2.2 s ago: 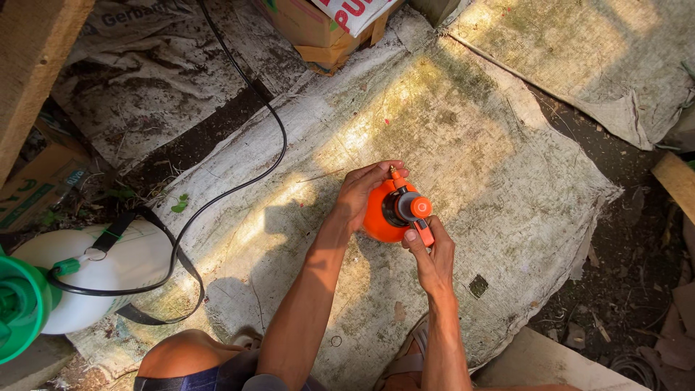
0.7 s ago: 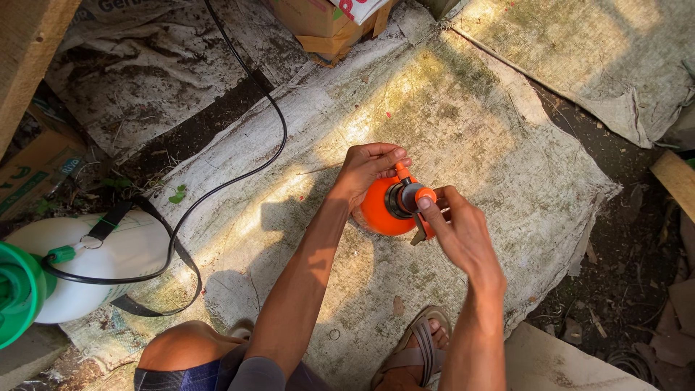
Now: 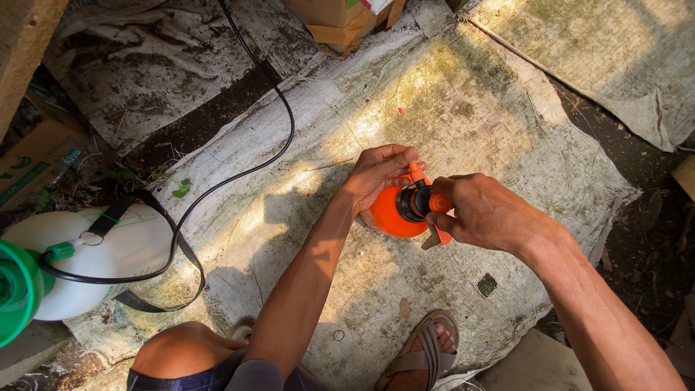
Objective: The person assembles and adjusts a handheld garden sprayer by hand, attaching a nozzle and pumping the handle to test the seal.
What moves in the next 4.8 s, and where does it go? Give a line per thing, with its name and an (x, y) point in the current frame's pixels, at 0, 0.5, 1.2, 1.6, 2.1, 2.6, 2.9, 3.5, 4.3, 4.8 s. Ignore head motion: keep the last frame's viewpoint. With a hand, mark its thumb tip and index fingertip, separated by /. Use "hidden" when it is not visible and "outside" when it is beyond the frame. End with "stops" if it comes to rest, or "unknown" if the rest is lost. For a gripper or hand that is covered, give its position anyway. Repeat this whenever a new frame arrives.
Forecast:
small brass nozzle tip: hidden hidden hidden hidden hidden hidden hidden (373, 159) (350, 162) (334, 164)
left hand: (410, 152)/(416, 154) (407, 143)/(405, 154) (365, 150)/(375, 143) (383, 157)/(387, 148) (399, 170)/(399, 162) (400, 174)/(401, 166) (394, 168)/(397, 161) (365, 166)/(373, 150) (300, 172)/(299, 176) (321, 163)/(333, 158)
right hand: (435, 222)/(434, 202) (434, 222)/(432, 202) (433, 225)/(435, 208) (430, 171)/(422, 164) (420, 173)/(416, 160) stops

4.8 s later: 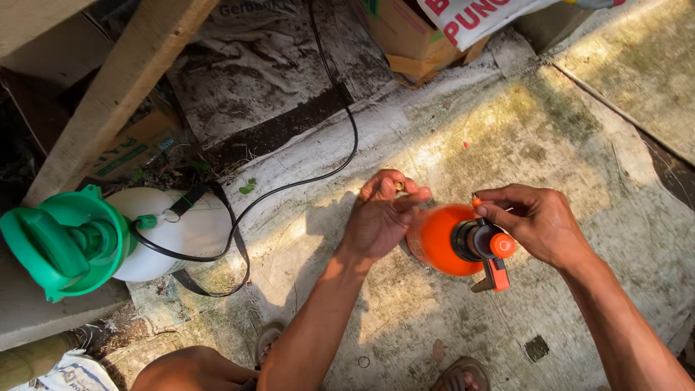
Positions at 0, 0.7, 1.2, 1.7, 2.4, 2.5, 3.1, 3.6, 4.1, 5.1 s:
small brass nozzle tip: (399, 187) (423, 193) (441, 200) hidden hidden hidden hidden hidden hidden hidden
left hand: (386, 184)/(398, 181) (415, 195)/(422, 176) (448, 210)/(434, 207) (454, 183)/(460, 175) (467, 195)/(476, 189) (468, 194)/(476, 189) (446, 179)/(444, 183) (435, 195)/(434, 197) (435, 196)/(433, 198) (445, 203)/(444, 201)
right hand: (483, 210)/(480, 198) (483, 209)/(479, 197) (481, 211)/(478, 199) (487, 208)/(485, 198) (495, 221)/(490, 216) (499, 219)/(493, 214) (534, 246)/(509, 247) (503, 284)/(476, 278) (495, 283)/(477, 282) (513, 267)/(518, 235)

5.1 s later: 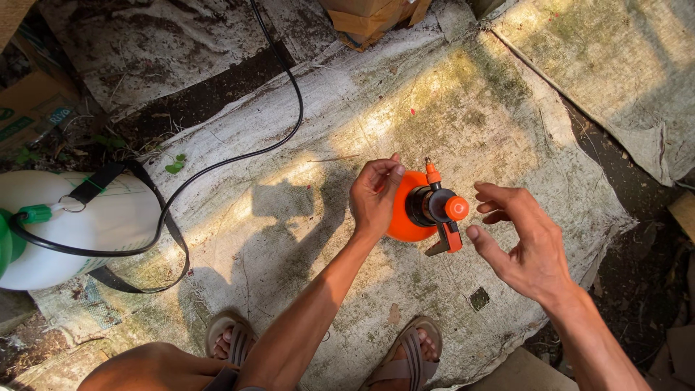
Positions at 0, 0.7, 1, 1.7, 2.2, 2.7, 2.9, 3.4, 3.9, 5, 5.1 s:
orange handheld pump sprayer: (415, 206) (408, 209) (409, 209) (407, 200) (407, 200) (404, 203) (417, 198) (410, 191) (408, 200) (410, 211) (411, 206)
left hand: (400, 170)/(399, 168) (407, 181)/(413, 170) (413, 183)/(417, 172) (406, 181)/(409, 177) (409, 180)/(411, 179) (410, 185)/(412, 184) (405, 189)/(410, 188) (409, 174)/(412, 170) (409, 176)/(407, 170) (394, 174)/(399, 171) (397, 169)/(401, 166)
right hand: (470, 228)/(473, 196) (422, 170)/(439, 189) (426, 163)/(435, 184) (426, 154)/(436, 184) (419, 158)/(433, 189) (419, 157)/(436, 191) (473, 158)/(484, 203) (445, 146)/(456, 186) (417, 147)/(433, 180) (419, 213)/(438, 184) (419, 210)/(434, 183)

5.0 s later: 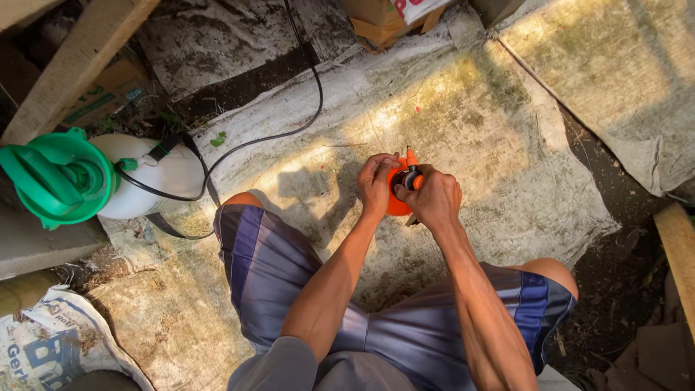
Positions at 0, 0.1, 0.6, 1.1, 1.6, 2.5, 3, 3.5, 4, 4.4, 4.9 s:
orange handheld pump sprayer: (401, 190) (401, 187) (402, 158) (403, 165) (408, 155) (398, 163) (403, 163) (404, 157) (400, 166) stops
left hand: (389, 158)/(393, 157) (391, 154)/(395, 153) (393, 126)/(396, 125) (391, 129)/(394, 130) (391, 131)/(395, 131) (391, 132)/(390, 130) (391, 129)/(392, 130) (386, 135)/(389, 136) stops
right hand: (402, 189)/(421, 169) (402, 187)/(418, 168) (399, 151)/(419, 134) (409, 108)/(414, 130) (417, 95)/(421, 128) (389, 106)/(403, 130) (395, 107)/(409, 131) (410, 104)/(422, 136) (406, 103)/(420, 133) (387, 110)/(402, 133) (383, 113)/(398, 136)

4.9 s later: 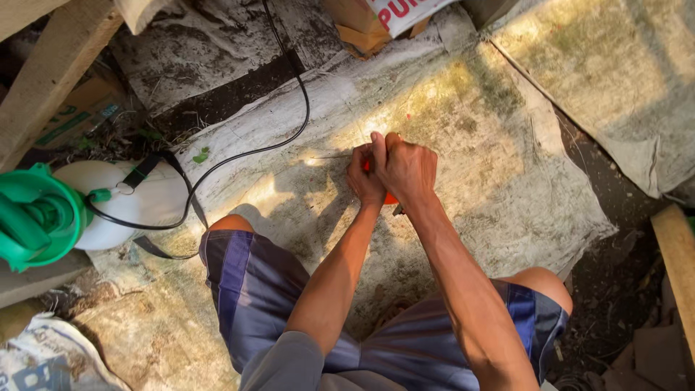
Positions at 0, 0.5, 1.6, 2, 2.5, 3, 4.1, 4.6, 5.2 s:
right hand: (367, 136)/(384, 158) (378, 127)/(395, 154) (386, 133)/(401, 160) (392, 132)/(411, 159) (378, 134)/(394, 159) (367, 132)/(386, 154) (369, 140)/(389, 163) (376, 135)/(396, 157) (374, 136)/(394, 162)

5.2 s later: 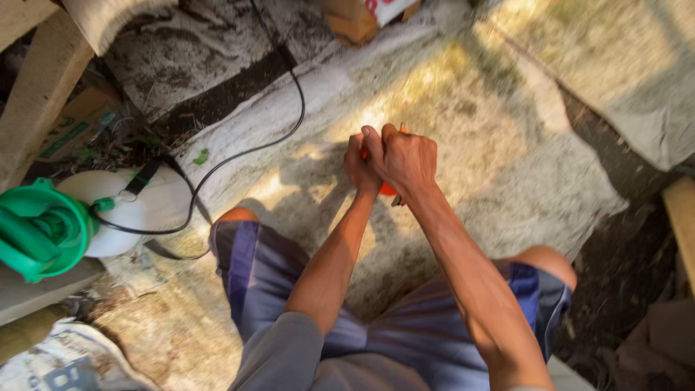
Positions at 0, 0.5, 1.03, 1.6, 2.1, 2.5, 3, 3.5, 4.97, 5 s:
orange handheld pump sprayer: (384, 176) (391, 171) (387, 169) (391, 169) (400, 159) (394, 164) (389, 172) stops
left hand: (371, 141)/(366, 147) (371, 134)/(372, 140) (371, 136)/(372, 142) (368, 133)/(365, 128) (384, 112)/(387, 109) (397, 116)/(405, 113) (398, 120)/(407, 115) (400, 120)/(409, 115) (400, 122)/(406, 108) (399, 122)/(405, 107)
right hand: (365, 127)/(388, 151) (378, 121)/(404, 149) (382, 122)/(410, 152) (404, 127)/(411, 127) (395, 180)/(424, 161) (399, 170)/(421, 160) (396, 171)/(417, 162) (396, 171)/(416, 163) (398, 177)/(417, 172) (399, 179)/(417, 176)

